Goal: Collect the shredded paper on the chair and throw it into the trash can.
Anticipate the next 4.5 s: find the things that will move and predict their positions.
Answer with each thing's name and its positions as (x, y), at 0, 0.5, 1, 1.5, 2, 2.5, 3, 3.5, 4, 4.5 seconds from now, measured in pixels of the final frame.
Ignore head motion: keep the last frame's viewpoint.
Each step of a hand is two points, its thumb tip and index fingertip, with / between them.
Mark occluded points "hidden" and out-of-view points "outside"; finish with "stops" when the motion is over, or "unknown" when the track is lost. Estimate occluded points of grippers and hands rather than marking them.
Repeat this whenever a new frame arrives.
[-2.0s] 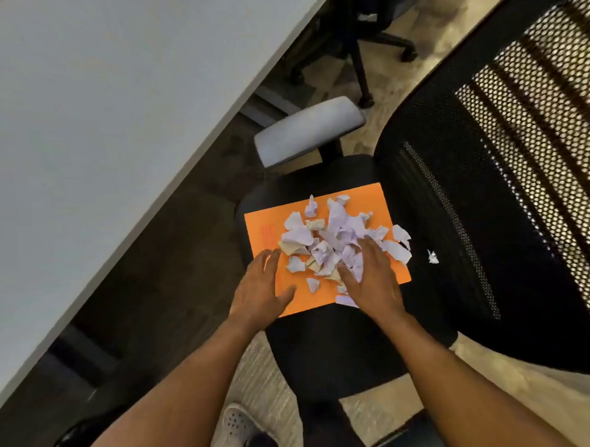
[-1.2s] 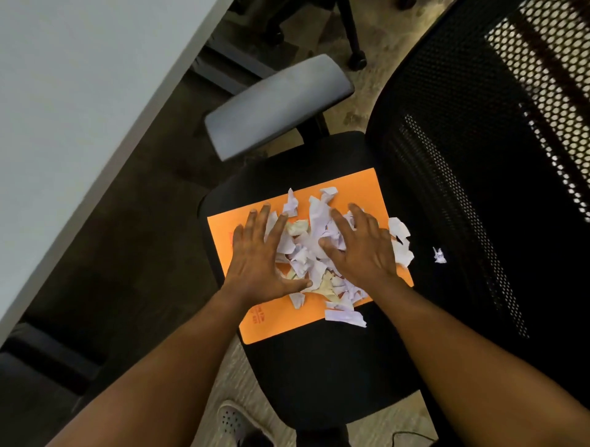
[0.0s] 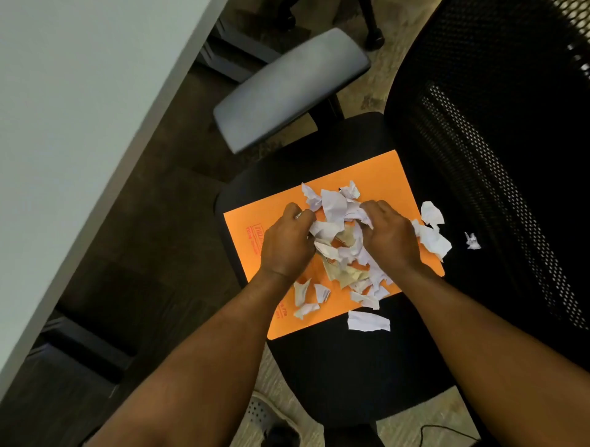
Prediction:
white and cream paper scraps: (318, 238) (307, 231) (269, 258) (180, 386) outside outside (148, 443) stops
lilac-white paper scraps: (367, 241) (386, 237) (328, 236) (171, 378) outside outside outside stops
left hand: (316, 233)/(311, 222) (299, 229)/(303, 230) (246, 260)/(249, 267) (121, 433)/(118, 445) outside outside outside outside outside outside/(153, 438)
right hand: (359, 222)/(363, 210) (386, 187)/(387, 188) (321, 201)/(323, 211) (120, 376)/(128, 377) outside outside outside outside outside outside/(198, 408)

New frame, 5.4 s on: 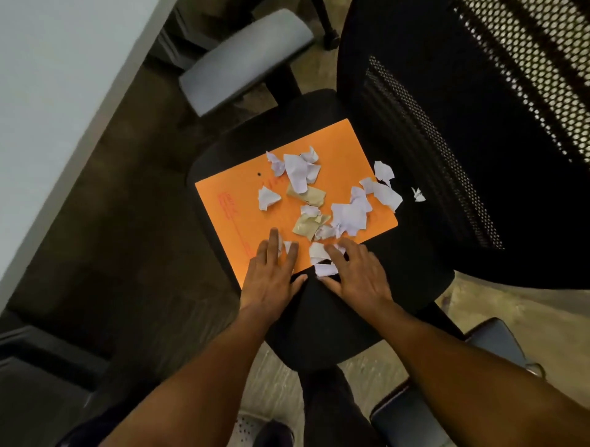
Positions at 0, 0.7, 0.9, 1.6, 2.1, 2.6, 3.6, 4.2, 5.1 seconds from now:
white and tan paper scraps: (295, 176) (295, 176) (295, 176) (294, 167) (301, 200) (273, 197) outside outside outside
crumpled white and cream paper scraps: (334, 226) (339, 223) (339, 215) (326, 222) (320, 230) (312, 220) outside outside outside
left hand: (303, 273)/(289, 242) (290, 223)/(278, 236) (280, 193)/(269, 196) (323, 194)/(308, 155) (311, 195)/(294, 201) (259, 187)/(270, 208) outside outside outside
right hand: (325, 278)/(332, 246) (342, 233)/(345, 232) (357, 209)/(360, 189) (307, 222)/(330, 195) (316, 224)/(322, 213) (314, 215)/(307, 209) outside outside outside

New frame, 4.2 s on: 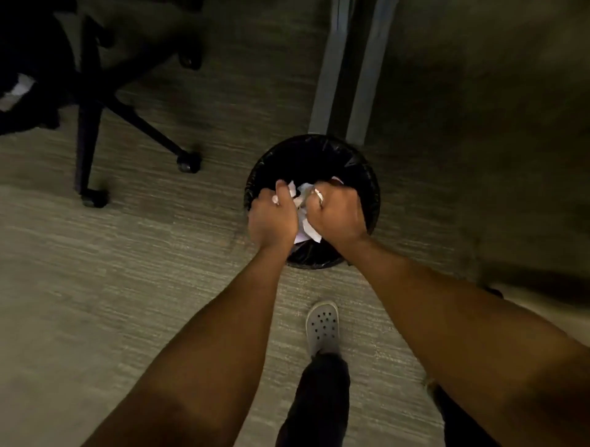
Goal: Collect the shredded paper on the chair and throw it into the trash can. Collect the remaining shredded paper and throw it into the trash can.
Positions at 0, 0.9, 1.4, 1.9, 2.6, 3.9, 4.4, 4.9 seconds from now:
white and tan paper scraps: (288, 198) (311, 202) (311, 202) hidden hidden hidden hidden hidden
crumpled white and cream paper scraps: (313, 212) (324, 219) (324, 219) hidden hidden hidden hidden hidden
left hand: (275, 181)/(275, 195) (350, 249)/(339, 232) outside outside outside outside outside outside
right hand: (316, 192)/(319, 203) (373, 248)/(381, 228) outside unknown

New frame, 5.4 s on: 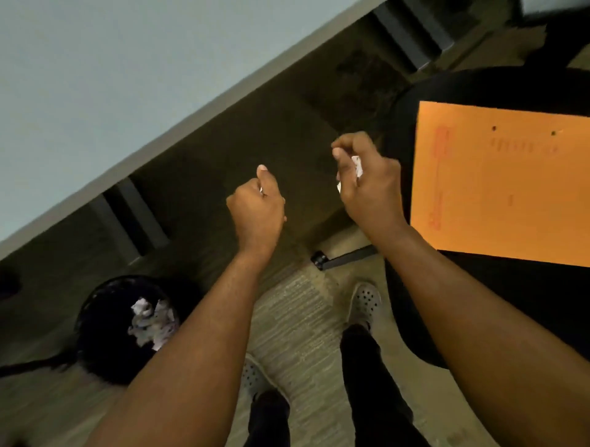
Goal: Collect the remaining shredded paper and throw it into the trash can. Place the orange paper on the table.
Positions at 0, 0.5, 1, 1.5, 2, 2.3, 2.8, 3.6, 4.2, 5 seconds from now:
small crumpled white paper scraps: (261, 191) (149, 338) (123, 336) (141, 323) (141, 323) (141, 323) hidden hidden hidden hidden
small flat white paper scraps: (353, 171) (208, 296) (121, 323) (145, 324) (145, 324) (145, 324) hidden hidden hidden hidden
orange paper folder: (512, 184) (512, 184) (512, 184) (512, 184) (512, 184) (512, 184) (512, 184) (499, 210) (564, 96) outside
left hand: (261, 165)/(279, 199) (111, 345)/(124, 372) (76, 361)/(76, 352) (99, 366)/(93, 351) (153, 339)/(154, 330) (230, 290)/(229, 274) (463, 190)/(454, 154) (473, 154)/(469, 141) (445, 44)/(431, 26) outside
right hand: (338, 150)/(340, 151) (142, 300)/(165, 332) (68, 348)/(88, 336) (98, 362)/(118, 332) (157, 330)/(181, 301) (243, 268)/(263, 247) (500, 214)/(514, 210) (516, 256)/(569, 256) outside outside

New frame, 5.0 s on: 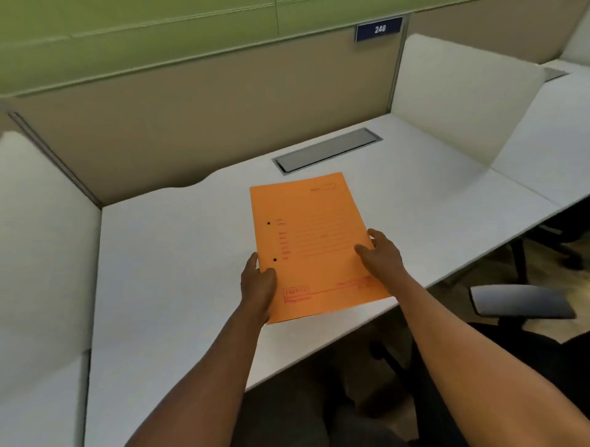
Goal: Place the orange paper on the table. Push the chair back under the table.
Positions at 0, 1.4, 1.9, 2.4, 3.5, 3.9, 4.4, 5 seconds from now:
orange paper folder: (315, 242) (253, 191) stops
left hand: (268, 272)/(257, 251) (254, 213)/(233, 207) (250, 206)/(231, 200) (250, 206)/(231, 199) (252, 233)/(229, 224) (260, 292)/(234, 270) (304, 339)/(273, 303) (463, 441)/(396, 379)
right hand: (357, 245)/(369, 229) (271, 202)/(279, 189) (267, 196)/(275, 183) (267, 197)/(275, 183) (285, 218)/(295, 198) (299, 281)/(314, 249) (401, 330)/(418, 291) (562, 423)/(549, 354)

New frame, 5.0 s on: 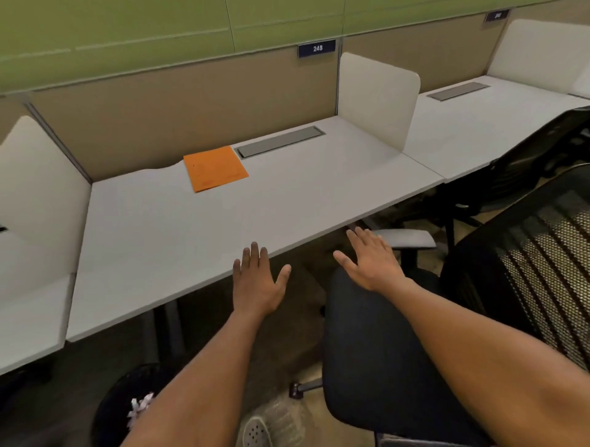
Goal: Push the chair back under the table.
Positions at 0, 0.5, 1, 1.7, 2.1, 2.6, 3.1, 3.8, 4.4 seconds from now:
black mesh office chair: (447, 332) (447, 332) (447, 332) (447, 332) (437, 311) (432, 316) (417, 353) (425, 432) (374, 421)
left hand: (286, 266)/(262, 246) (340, 312)/(303, 281) (407, 425)/(352, 366) outside outside outside outside unknown
right hand: (338, 251)/(351, 228) (405, 281)/(413, 250) (524, 378)/(526, 321) outside outside outside outside outside outside

